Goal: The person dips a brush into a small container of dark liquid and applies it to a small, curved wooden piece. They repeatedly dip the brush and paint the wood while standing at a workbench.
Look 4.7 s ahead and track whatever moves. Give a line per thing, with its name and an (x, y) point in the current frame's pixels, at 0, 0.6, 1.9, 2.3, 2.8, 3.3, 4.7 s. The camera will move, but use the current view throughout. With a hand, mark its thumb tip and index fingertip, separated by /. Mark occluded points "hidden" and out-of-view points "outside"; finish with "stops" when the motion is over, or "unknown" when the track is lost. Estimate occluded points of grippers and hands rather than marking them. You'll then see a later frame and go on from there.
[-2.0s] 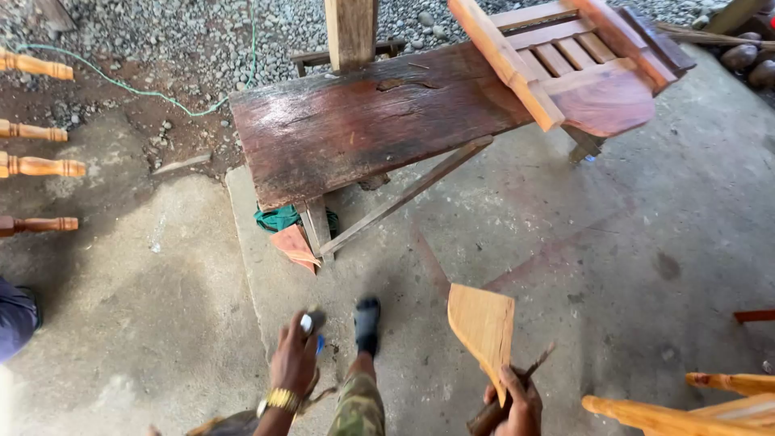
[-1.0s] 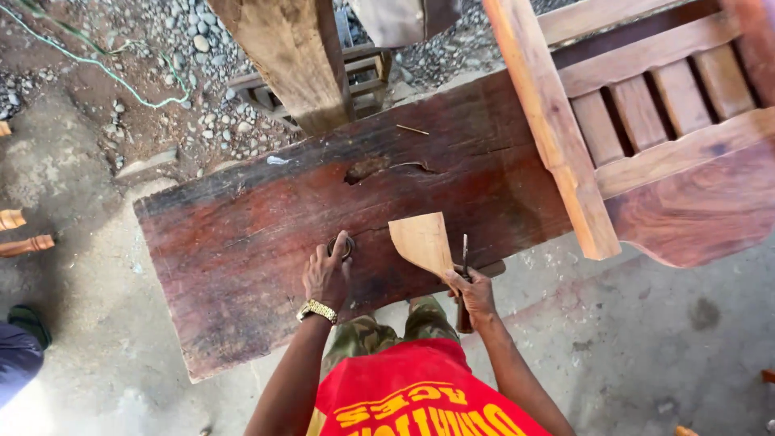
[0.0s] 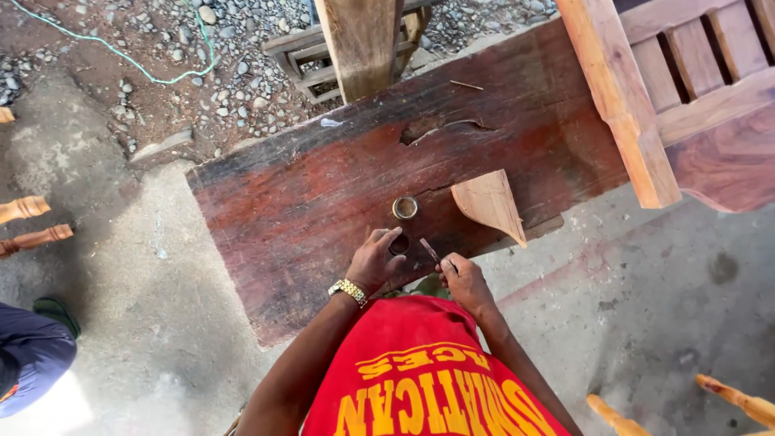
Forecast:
wooden-handled narrow chisel: (441, 264) (437, 268) (440, 257) (440, 262) (443, 264) (440, 267) (466, 251)
left hand: (401, 259)/(398, 229) (398, 258)/(402, 229) (396, 259)/(400, 229) (394, 261)/(401, 231) (403, 265)/(400, 230) (411, 264)/(401, 243) (417, 261)/(405, 244)
right hand: (443, 260)/(441, 270) (430, 271)/(435, 263) (433, 259)/(435, 257) (429, 260)/(433, 259) (437, 264)/(435, 265) (432, 262)/(440, 267) (443, 247)/(445, 245)

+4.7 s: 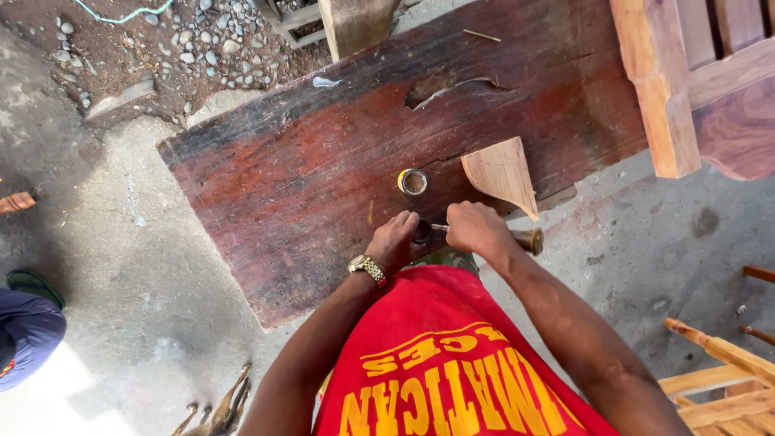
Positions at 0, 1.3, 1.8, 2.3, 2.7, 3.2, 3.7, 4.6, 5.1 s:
wooden-handled narrow chisel: (482, 235) (482, 250) (482, 277) (466, 251) (484, 252) (485, 253) (492, 246) (482, 241) (467, 235)
left hand: (428, 245)/(415, 227) (411, 221)/(417, 224) (424, 243)/(430, 247) (428, 252)/(409, 212) (411, 252)/(412, 217) (421, 253)/(413, 218) (417, 245)/(410, 216) (416, 247)/(411, 214) (422, 251)/(411, 213)
right hand: (458, 231)/(459, 228) (458, 236)/(457, 251) (456, 260)/(453, 270) (451, 248)/(454, 254) (450, 239)/(458, 241) (446, 243)/(455, 245) stops

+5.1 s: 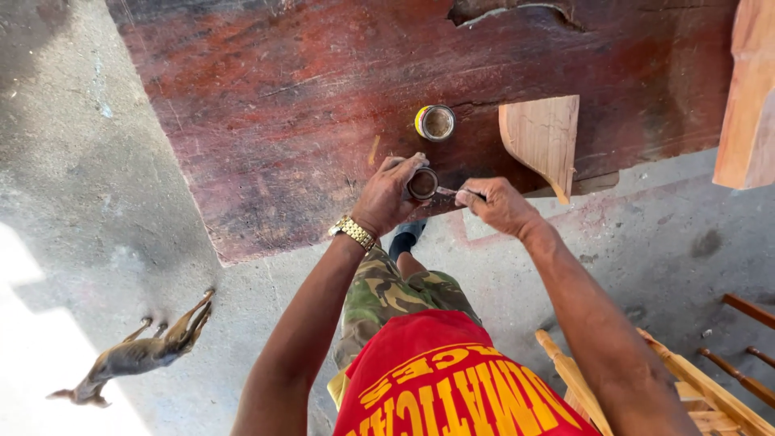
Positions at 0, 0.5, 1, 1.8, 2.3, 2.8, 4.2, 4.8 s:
wooden-handled narrow chisel: (484, 199) (478, 215) (513, 232) (486, 214) (512, 222) (516, 219) (510, 216) (491, 204)
left hand: (426, 206)/(424, 156) (439, 203)/(429, 171) (439, 206)/(432, 171) (438, 204)/(430, 172) (431, 211)/(443, 160) (443, 206)/(436, 171) (441, 205)/(434, 172) (437, 201)/(433, 170)
right hand: (459, 199)/(461, 207) (465, 209)/(474, 212) (467, 212)/(477, 215) (461, 206)/(469, 209) (469, 205)/(478, 208) (467, 205)/(478, 206) (468, 202)/(480, 207) (462, 200)/(467, 207)

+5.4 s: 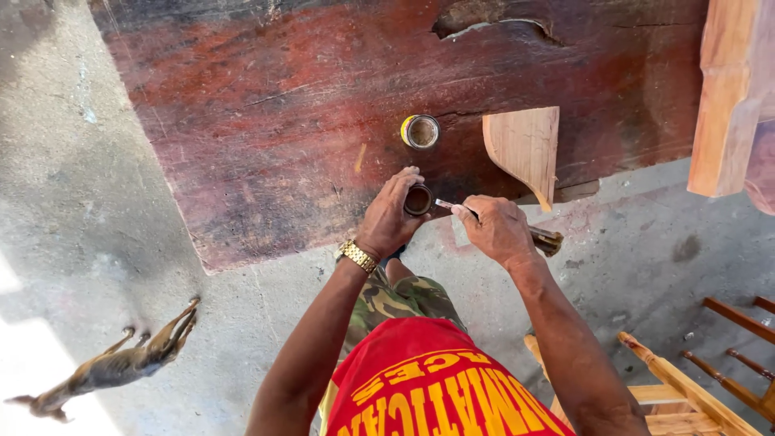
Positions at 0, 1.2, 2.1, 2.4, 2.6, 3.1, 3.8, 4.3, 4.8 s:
wooden-handled narrow chisel: (499, 224) (487, 226) (473, 224) (501, 230) (485, 220) (474, 228) (467, 224) (484, 242) (492, 236)
right hand: (454, 209)/(467, 212) (443, 213)/(454, 213) (441, 212)/(452, 215) (447, 213)/(458, 214) (445, 211)/(460, 214) (442, 215)/(455, 225) (442, 217)/(447, 235) (446, 222)/(458, 229) (447, 217)/(460, 221)

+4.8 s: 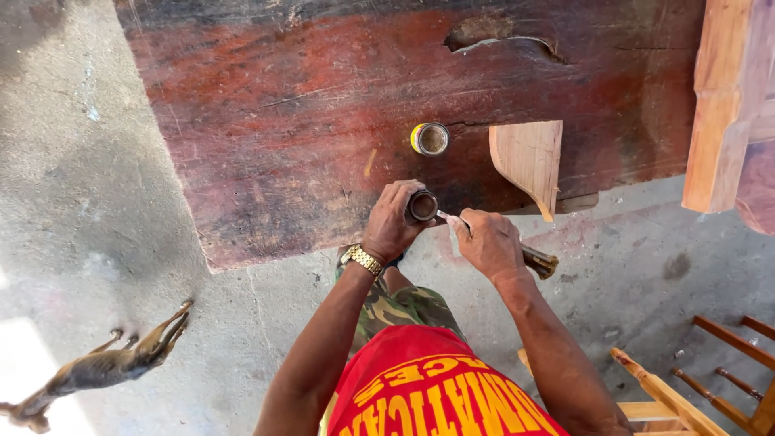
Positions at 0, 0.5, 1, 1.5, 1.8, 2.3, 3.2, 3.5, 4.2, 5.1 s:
curved wooden piece: (529, 159) (529, 159) (529, 159) (529, 159) (529, 159) (529, 159) (495, 173) (488, 181) (464, 190) (464, 190)
wooden-handled narrow chisel: (496, 241) (470, 242) (484, 249) (440, 219) (442, 218) (505, 214) (548, 229) (492, 231) (505, 312) (606, 342)
small dark tin: (423, 206) (424, 207) (423, 207) (427, 209) (425, 210) (420, 204) (416, 204) (412, 203) (469, 231) (507, 279)
small round tin lid: (423, 206) (424, 207) (423, 207) (429, 207) (427, 208) (359, 193) (340, 194) stops
left hand: (436, 223)/(421, 186) (430, 217)/(422, 185) (438, 233)/(428, 179) (432, 220)/(428, 192) (433, 218)/(426, 209) (345, 192)/(352, 191) (425, 226)/(411, 181) (430, 221)/(417, 188) (487, 256)/(483, 215) (508, 310)/(539, 274)
right hand: (452, 220)/(466, 226) (448, 223)/(452, 243) (472, 218)/(468, 237) (418, 216)/(430, 190) (423, 217)/(433, 191) (468, 211)/(511, 185) (489, 215)/(527, 192) (459, 229)/(489, 225) (518, 282)/(514, 262) (571, 330)/(571, 316)

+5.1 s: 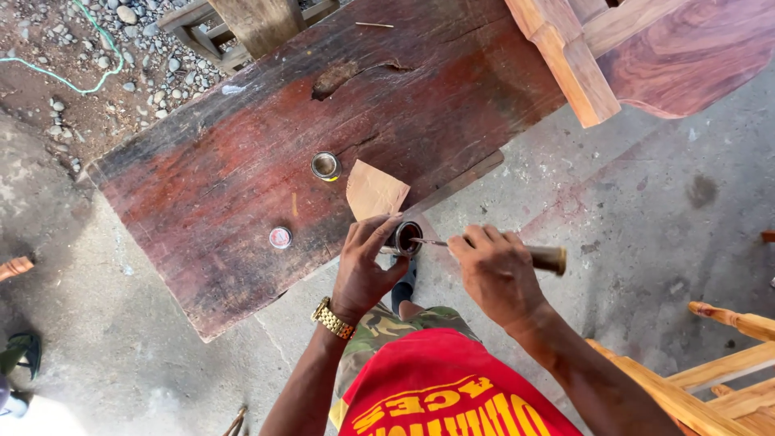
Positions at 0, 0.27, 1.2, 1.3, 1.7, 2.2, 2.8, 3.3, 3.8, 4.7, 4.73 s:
wooden-handled narrow chisel: (496, 252) (488, 244) (445, 248) (445, 249) (444, 252) (445, 245) (453, 254) (447, 255) (440, 266) (437, 278) (438, 278)
small dark tin: (404, 239) (405, 241) (402, 237) (402, 237) (398, 234) (396, 230) (398, 227) (391, 220) (310, 209) stops
small round tin lid: (280, 237) (280, 237) (280, 237) (280, 237) (280, 237) (280, 237) (280, 237) (280, 237) (280, 237) (298, 210) (300, 208)
left hand: (404, 260)/(400, 217) (403, 261)/(401, 218) (396, 252)/(395, 217) (397, 253)/(395, 218) (400, 248)/(385, 215) (409, 244)/(384, 214) (414, 239)/(393, 214) (409, 231)/(387, 206) (328, 215)/(299, 200) (296, 217)/(288, 213) (301, 216)/(291, 211)
right hand: (464, 256)/(458, 243) (444, 247)/(446, 242) (426, 252)/(432, 263) (427, 251)/(431, 264) (434, 248)/(433, 260) (435, 243)/(433, 251) (438, 235)/(434, 245) (435, 236)/(432, 245) (426, 247)/(423, 256) (425, 258)/(421, 266) (426, 259)/(421, 267)

